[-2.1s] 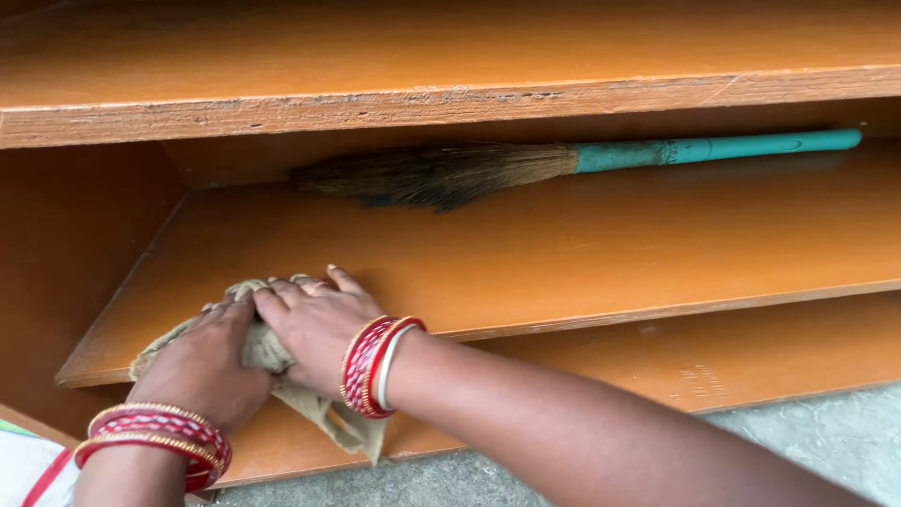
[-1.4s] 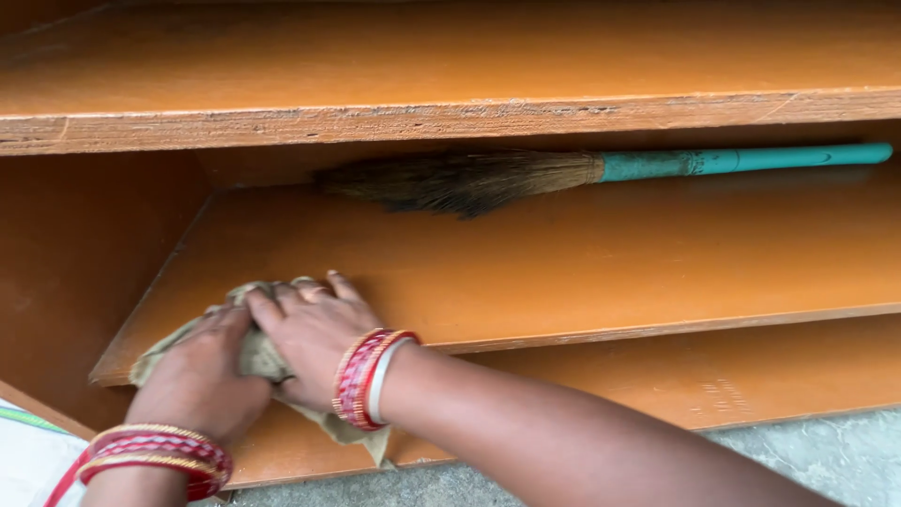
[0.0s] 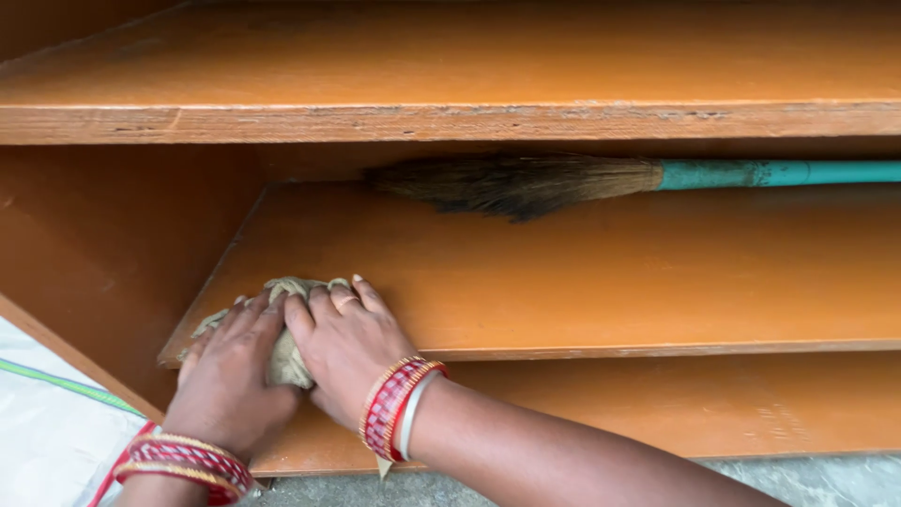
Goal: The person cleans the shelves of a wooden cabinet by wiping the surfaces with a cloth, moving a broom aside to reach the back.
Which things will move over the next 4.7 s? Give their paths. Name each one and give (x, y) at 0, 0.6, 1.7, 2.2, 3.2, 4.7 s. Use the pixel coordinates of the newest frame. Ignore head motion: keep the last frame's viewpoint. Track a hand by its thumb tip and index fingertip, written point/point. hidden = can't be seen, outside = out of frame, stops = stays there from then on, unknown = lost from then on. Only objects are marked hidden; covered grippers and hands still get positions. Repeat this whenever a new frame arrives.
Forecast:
beige cleaning cloth: (284, 355) (298, 362) (408, 134) (575, 138) (671, 81) (861, 128)
left hand: (277, 384)/(279, 290) (301, 405)/(279, 300) (459, 136)/(371, 23) (544, 180)/(568, 16) (669, 137)/(676, 2) (897, 104)/(838, 67)
right hand: (315, 392)/(297, 293) (320, 365)/(302, 307) (451, 143)/outside (617, 141)/outside (721, 98)/outside outside

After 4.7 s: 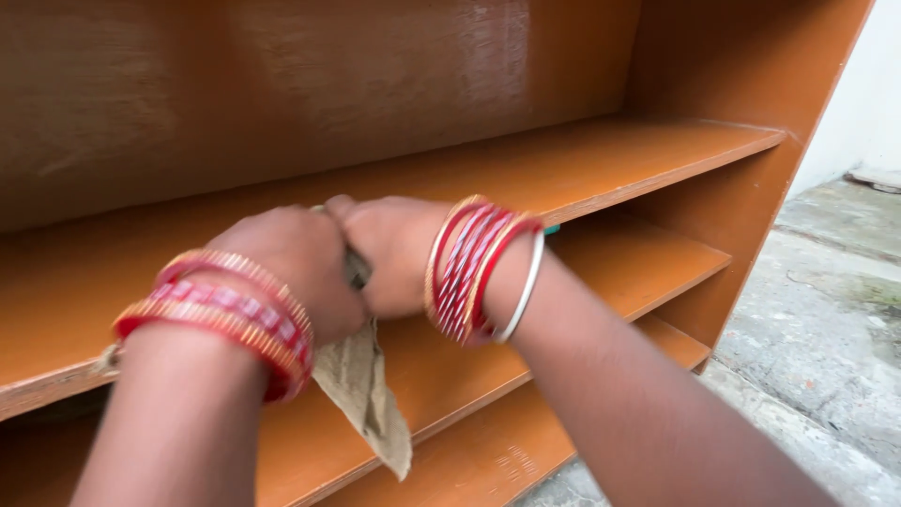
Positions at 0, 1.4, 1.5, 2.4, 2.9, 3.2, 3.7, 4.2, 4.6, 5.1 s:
beige cleaning cloth: (338, 317) (473, 283) (496, 280) (516, 273) (541, 278) (561, 264) (574, 299) (581, 279) (630, 264) (631, 257)
left hand: (339, 303)/(313, 279) (510, 292)/(483, 230) (529, 282)/(500, 235) (556, 285)/(522, 239) (578, 275)/(564, 202) (593, 261)/(594, 205) (583, 273)/(548, 251) (600, 258)/(589, 223) (651, 260)/(627, 181) (663, 257)/(671, 218)
right hand: (347, 311)/(332, 225) (521, 277)/(495, 211) (538, 262)/(519, 211) (560, 267)/(547, 202) (590, 271)/(580, 197) (618, 268)/(618, 180) (586, 257)/(566, 203) (625, 260)/(623, 214) (662, 241)/(651, 170) (652, 287)/(673, 192)

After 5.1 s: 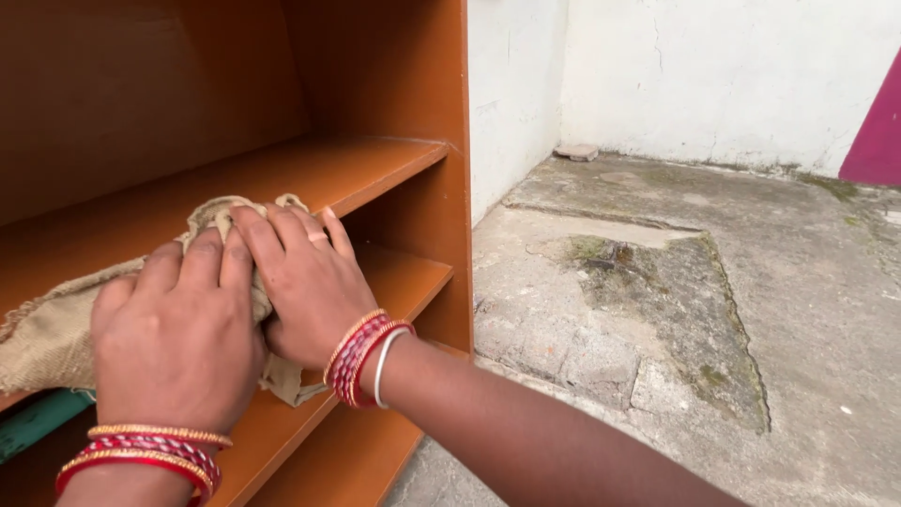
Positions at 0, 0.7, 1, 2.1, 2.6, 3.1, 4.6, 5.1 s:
beige cleaning cloth: (204, 289) (216, 277) (237, 283) (266, 258) (284, 242) (312, 231) (354, 213) (312, 250)
left hand: (231, 281)/(229, 236) (279, 259)/(271, 213) (282, 260)/(271, 229) (317, 235)/(315, 196) (341, 225)/(339, 169) (375, 234)/(383, 175) (364, 209)/(397, 156) (328, 240)/(337, 189)
right hand: (271, 308)/(242, 205) (302, 276)/(282, 190) (298, 240)/(282, 195) (345, 244)/(331, 198) (360, 226)/(351, 152) (378, 248)/(399, 157) (378, 233)/(413, 142) (337, 266)/(366, 169)

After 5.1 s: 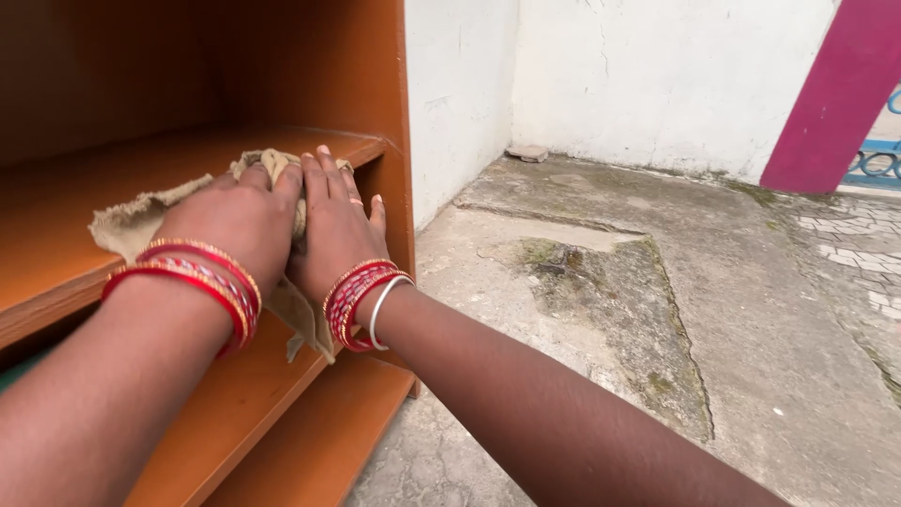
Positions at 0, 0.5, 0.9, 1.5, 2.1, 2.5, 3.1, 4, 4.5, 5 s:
beige cleaning cloth: (253, 232) (161, 272) (154, 303) (73, 350) (52, 327) outside outside outside outside outside
left hand: (269, 222)/(281, 170) (186, 257)/(190, 192) (135, 271)/(135, 210) (45, 318)/(33, 238) (73, 337)/(49, 242) outside outside outside outside outside
right hand: (280, 250)/(313, 152) (219, 289)/(222, 173) (184, 296)/(174, 188) (80, 338)/(103, 230) (116, 337)/(99, 220) outside outside outside outside outside

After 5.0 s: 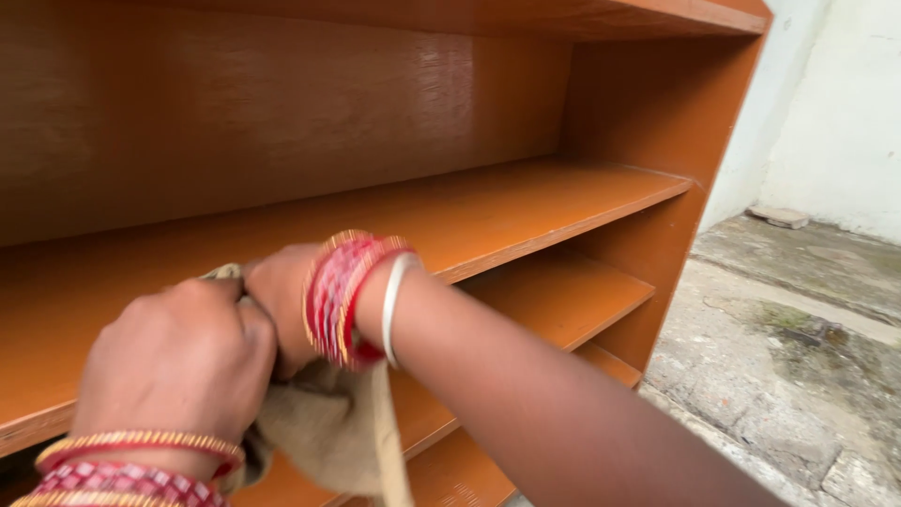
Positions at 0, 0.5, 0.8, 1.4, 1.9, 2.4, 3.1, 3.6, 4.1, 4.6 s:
beige cleaning cloth: (296, 387) (275, 378) (228, 424) (155, 425) (184, 393) (154, 413) outside outside outside outside
left hand: (239, 300)/(229, 317) (250, 315)/(238, 337) (127, 323)/(125, 338) (110, 339)/(110, 342) (76, 269)/(56, 291) (55, 314)/(32, 355) outside outside outside outside
right hand: (258, 366)/(271, 329) (262, 365)/(252, 256) (188, 417)/(134, 287) (147, 380)/(145, 307) (109, 403)/(127, 380) (103, 423)/(7, 246) outside outside outside outside

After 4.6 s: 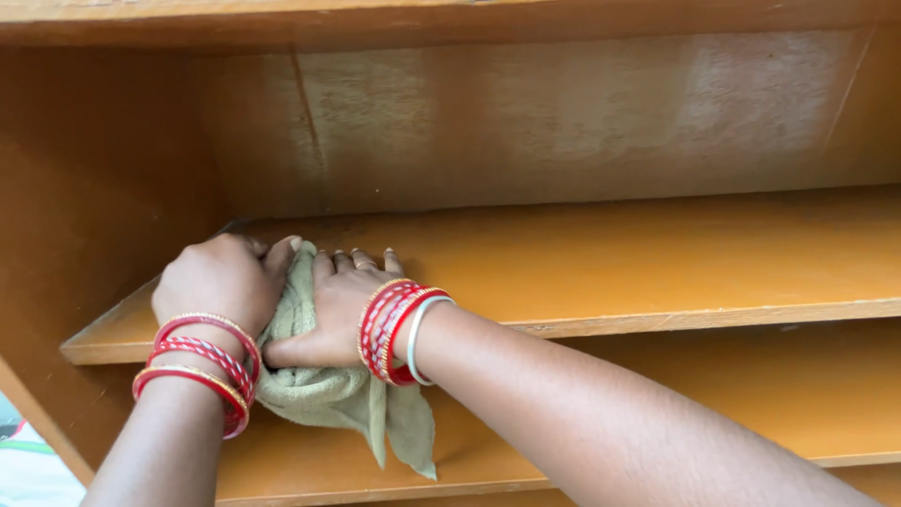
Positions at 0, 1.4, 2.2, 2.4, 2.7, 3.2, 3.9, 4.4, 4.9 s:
beige cleaning cloth: (317, 359) (162, 386) (308, 357) (348, 312) (407, 283) (537, 268) (606, 272) (616, 281) (598, 267)
left hand: (294, 241)/(260, 266) (124, 273)/(120, 291) (309, 244)/(282, 275) (388, 233)/(374, 247) (449, 221)/(443, 227) (588, 210)/(574, 218) (679, 229)/(669, 229) (684, 220)/(672, 236) (627, 212)/(611, 209)
right hand: (264, 363)/(323, 251) (114, 399)/(173, 277) (284, 363)/(313, 247) (383, 294)/(397, 257) (438, 269)/(458, 229) (572, 249)/(582, 216) (663, 251)/(695, 212) (690, 253)/(708, 216) (681, 250)/(699, 215)

